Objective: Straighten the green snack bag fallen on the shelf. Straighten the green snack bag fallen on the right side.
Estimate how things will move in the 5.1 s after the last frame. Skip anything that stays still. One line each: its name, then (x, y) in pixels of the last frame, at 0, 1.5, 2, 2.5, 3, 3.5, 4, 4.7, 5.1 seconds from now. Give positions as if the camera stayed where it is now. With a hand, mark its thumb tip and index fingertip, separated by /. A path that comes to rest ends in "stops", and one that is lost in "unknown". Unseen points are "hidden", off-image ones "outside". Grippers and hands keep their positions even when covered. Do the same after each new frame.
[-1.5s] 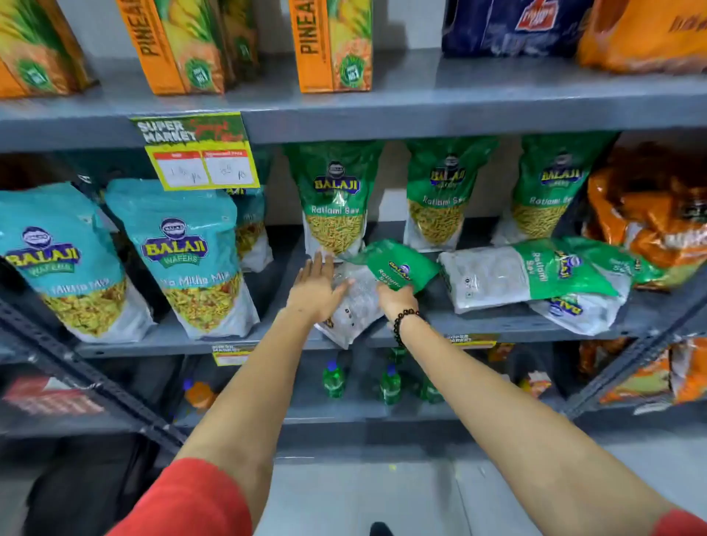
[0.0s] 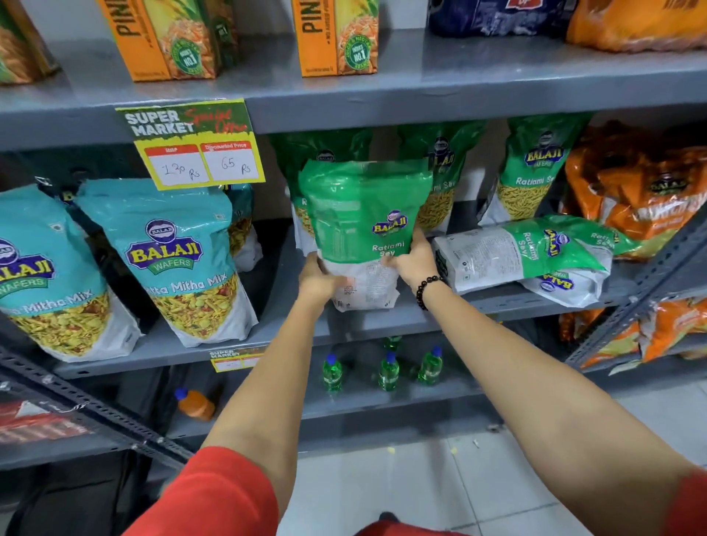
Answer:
green Balaji Ratlami Sev snack bag: (365, 232) (342, 237) (330, 226) (328, 226) (335, 240) (336, 246) (336, 248) (331, 253) (331, 253)
left hand: (353, 284)/(332, 261) (338, 286)/(299, 268) (328, 274)/(307, 251) (326, 274)/(299, 255) (329, 290)/(305, 278) (329, 300)/(307, 286) (331, 300)/(306, 286) (369, 303)/(338, 267) (481, 261)/(476, 231)
right hand: (383, 263)/(396, 232) (367, 271)/(379, 249) (355, 271)/(368, 234) (346, 273)/(359, 248) (355, 291)/(363, 267) (354, 299)/(364, 274) (354, 301)/(364, 276) (433, 294)/(439, 278) (500, 270)/(520, 277)

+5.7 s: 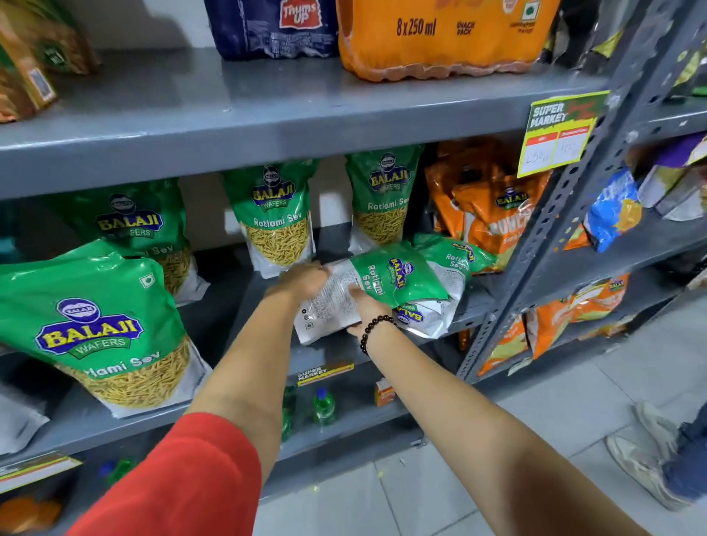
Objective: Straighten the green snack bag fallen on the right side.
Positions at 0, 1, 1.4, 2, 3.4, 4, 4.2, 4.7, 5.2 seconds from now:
green Balaji Ratlami Sev snack bag: (365, 287) (293, 246) (291, 248) (285, 249) (302, 252) (298, 260) (296, 269) (300, 282) (300, 285)
left hand: (329, 265)/(323, 267) (295, 288)/(246, 276) (293, 293)/(260, 266) (318, 303)/(262, 270) (270, 290)/(243, 262) (294, 295)/(258, 282) (292, 307)/(255, 295) (297, 321)/(254, 311) (298, 324)/(252, 314)
right hand: (340, 279)/(360, 302) (323, 281)/(338, 254) (330, 210)/(329, 208) (326, 266)/(310, 259) (339, 283)/(334, 276) (317, 286)/(320, 269) (317, 298)/(319, 280) (321, 308)/(326, 291) (322, 309)/(325, 292)

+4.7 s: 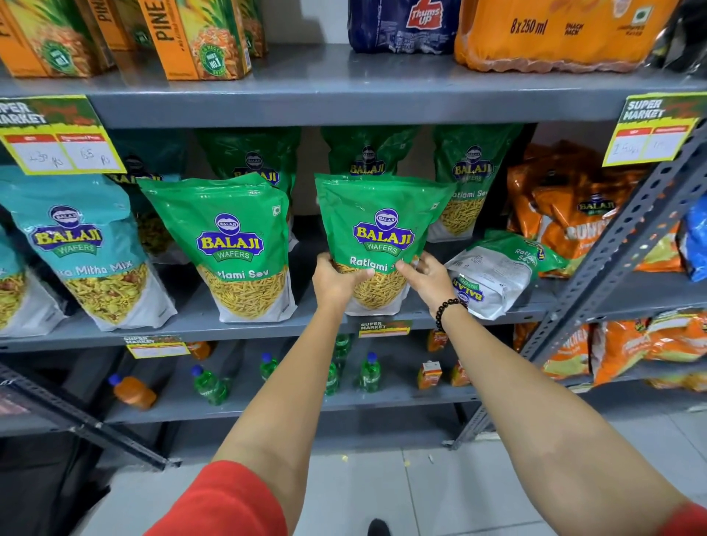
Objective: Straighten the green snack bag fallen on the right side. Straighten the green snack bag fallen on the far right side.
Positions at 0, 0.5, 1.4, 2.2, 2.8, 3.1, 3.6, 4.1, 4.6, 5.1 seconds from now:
green Balaji Ratlami Sev snack bag: (497, 272) (497, 272) (493, 272) (477, 281) (487, 262) (481, 228) (467, 220) (465, 217) (481, 230) (472, 225)
left hand: (374, 271)/(339, 259) (375, 273)/(338, 260) (475, 264)/(468, 234) (490, 254)/(468, 257) (489, 265)/(477, 253) (482, 243)/(455, 229) (460, 232)/(449, 227) (474, 241)/(459, 236) (466, 263)/(469, 250) (469, 242)/(457, 215)
right hand: (395, 265)/(401, 254) (396, 266)/(399, 255) (508, 286)/(520, 278) (501, 264)/(507, 274) (526, 249)/(537, 259) (524, 233)/(539, 216) (493, 230)/(509, 204) (490, 230)/(510, 211) (495, 232)/(505, 216) (522, 232)/(519, 226)

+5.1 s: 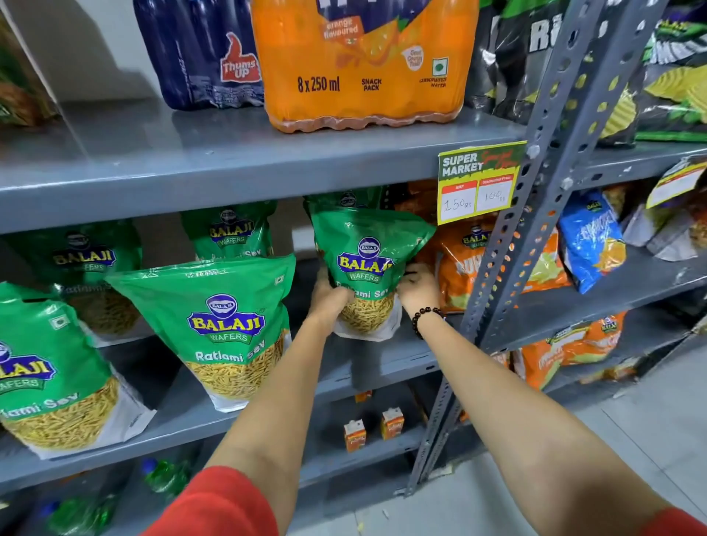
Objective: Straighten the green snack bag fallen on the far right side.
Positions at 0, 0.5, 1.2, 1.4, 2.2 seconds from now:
green Balaji Ratlami Sev snack bag: (368, 270) (373, 271) (376, 278) (382, 287) (388, 295)
left hand: (350, 301)/(338, 270) (371, 293)/(339, 269) (375, 309)/(340, 295) (379, 318)/(343, 307) (390, 328)/(350, 318)
right hand: (404, 282)/(403, 273) (374, 286)/(397, 259) (384, 314)/(392, 282) (389, 322)/(396, 290) (397, 331)/(403, 303)

